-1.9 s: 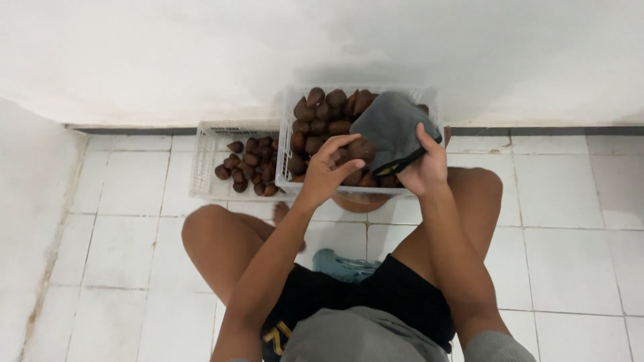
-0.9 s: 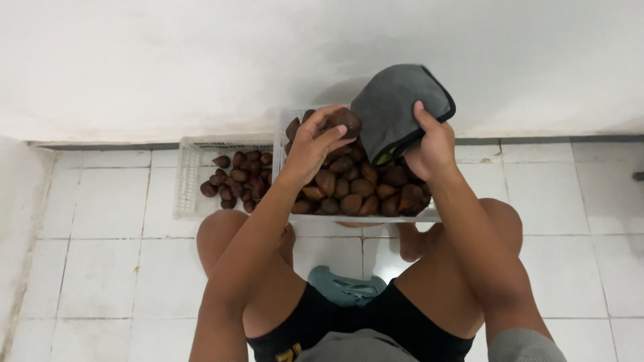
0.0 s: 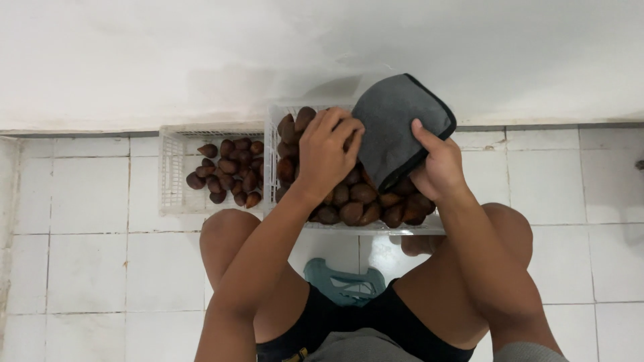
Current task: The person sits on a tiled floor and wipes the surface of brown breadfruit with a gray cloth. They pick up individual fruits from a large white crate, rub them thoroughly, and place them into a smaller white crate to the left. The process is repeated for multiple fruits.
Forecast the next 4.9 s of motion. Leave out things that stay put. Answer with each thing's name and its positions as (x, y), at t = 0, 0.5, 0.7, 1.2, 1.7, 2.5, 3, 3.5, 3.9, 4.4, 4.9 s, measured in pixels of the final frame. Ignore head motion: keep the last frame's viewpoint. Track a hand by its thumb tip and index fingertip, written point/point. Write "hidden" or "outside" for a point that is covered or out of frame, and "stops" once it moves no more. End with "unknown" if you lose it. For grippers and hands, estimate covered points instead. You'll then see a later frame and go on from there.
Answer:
gray cloth with black trim: (401, 126) (417, 113) (415, 105) (390, 117) (381, 122) (401, 128) (340, 163) (378, 124) (420, 113) (351, 136) (401, 120)
brown fruit: (345, 136) (312, 128) (330, 136) (362, 148) (366, 148) (372, 147) (359, 148) (347, 148) (333, 136) (342, 141) (350, 145)
left hand: (362, 126)/(362, 130) (323, 135)/(310, 119) (345, 139)/(334, 121) (360, 147)/(365, 124) (357, 149)/(361, 129) (358, 149)/(360, 138) (349, 147)/(353, 133) (364, 152)/(351, 135) (322, 137)/(332, 116) (356, 158)/(358, 156) (354, 151)/(354, 127)
right hand: (417, 127)/(409, 114) (434, 112)/(434, 101) (417, 116)/(433, 106) (414, 100)/(384, 101) (391, 127)/(389, 116) (421, 121)/(401, 109) (342, 200)/(347, 141) (377, 153)/(376, 130) (458, 115)/(439, 92) (371, 139)/(374, 120) (388, 157)/(400, 140)

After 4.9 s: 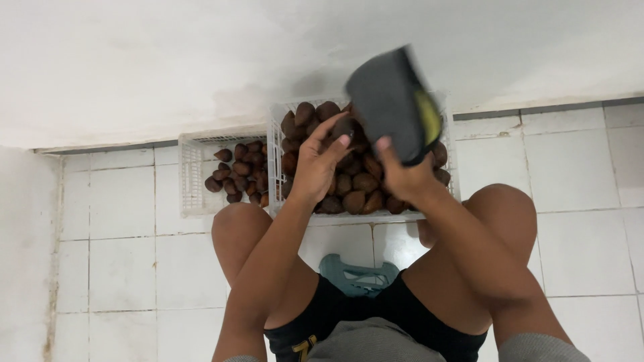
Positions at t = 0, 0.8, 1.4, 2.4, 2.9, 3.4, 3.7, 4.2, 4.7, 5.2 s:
gray cloth with black trim: (392, 104) (388, 107) (402, 98) (358, 118) (416, 96) (381, 99) (387, 106) (390, 109) (374, 107) (373, 107)
brown fruit: (342, 131) (346, 136) (336, 126) (346, 148) (340, 133) (350, 140) (337, 129) (340, 134) (345, 137) (346, 136)
left hand: (346, 136)/(346, 114) (353, 146)/(345, 119) (329, 135)/(323, 122) (360, 151)/(351, 128) (337, 135)/(336, 114) (346, 140)/(348, 120) (342, 137)/(334, 112) (333, 138)/(335, 118) (336, 138)/(341, 119) (340, 139)/(345, 119)
right hand: (382, 141)/(395, 124) (382, 134)/(391, 112) (404, 105)/(415, 107) (366, 132)/(365, 117) (430, 102)/(436, 92) (395, 91)/(382, 92) (382, 136)/(400, 118) (412, 95)/(401, 91) (372, 116)/(386, 109) (371, 121)/(383, 109)

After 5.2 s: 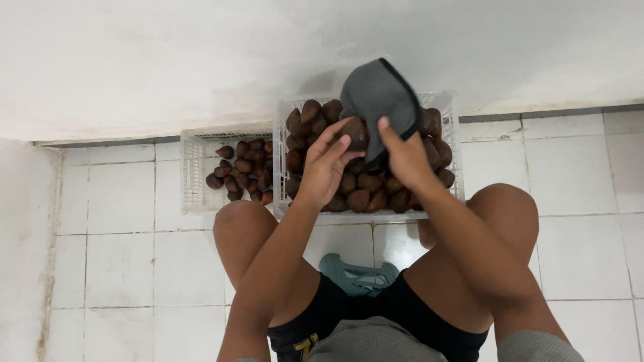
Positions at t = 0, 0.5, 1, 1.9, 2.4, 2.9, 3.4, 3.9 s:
gray cloth with black trim: (379, 106) (367, 115) (404, 102) (411, 103) (374, 107) (388, 115) (381, 113) (200, 163)
brown fruit: (353, 134) (343, 144) (349, 133) (340, 134) (347, 142) (326, 139) (284, 152) (158, 179)
left hand: (347, 136)/(351, 117) (354, 142)/(349, 122) (338, 132)/(344, 112) (342, 136)/(341, 112) (353, 148)/(348, 124) (320, 138)/(325, 120) (271, 154)/(277, 140) (170, 186)/(144, 167)
right hand: (378, 119)/(389, 108) (364, 139)/(361, 113) (417, 124)/(425, 102) (429, 130)/(432, 104) (376, 128)/(382, 113) (392, 114)/(395, 101) (366, 142)/(407, 138) (195, 141)/(191, 149)

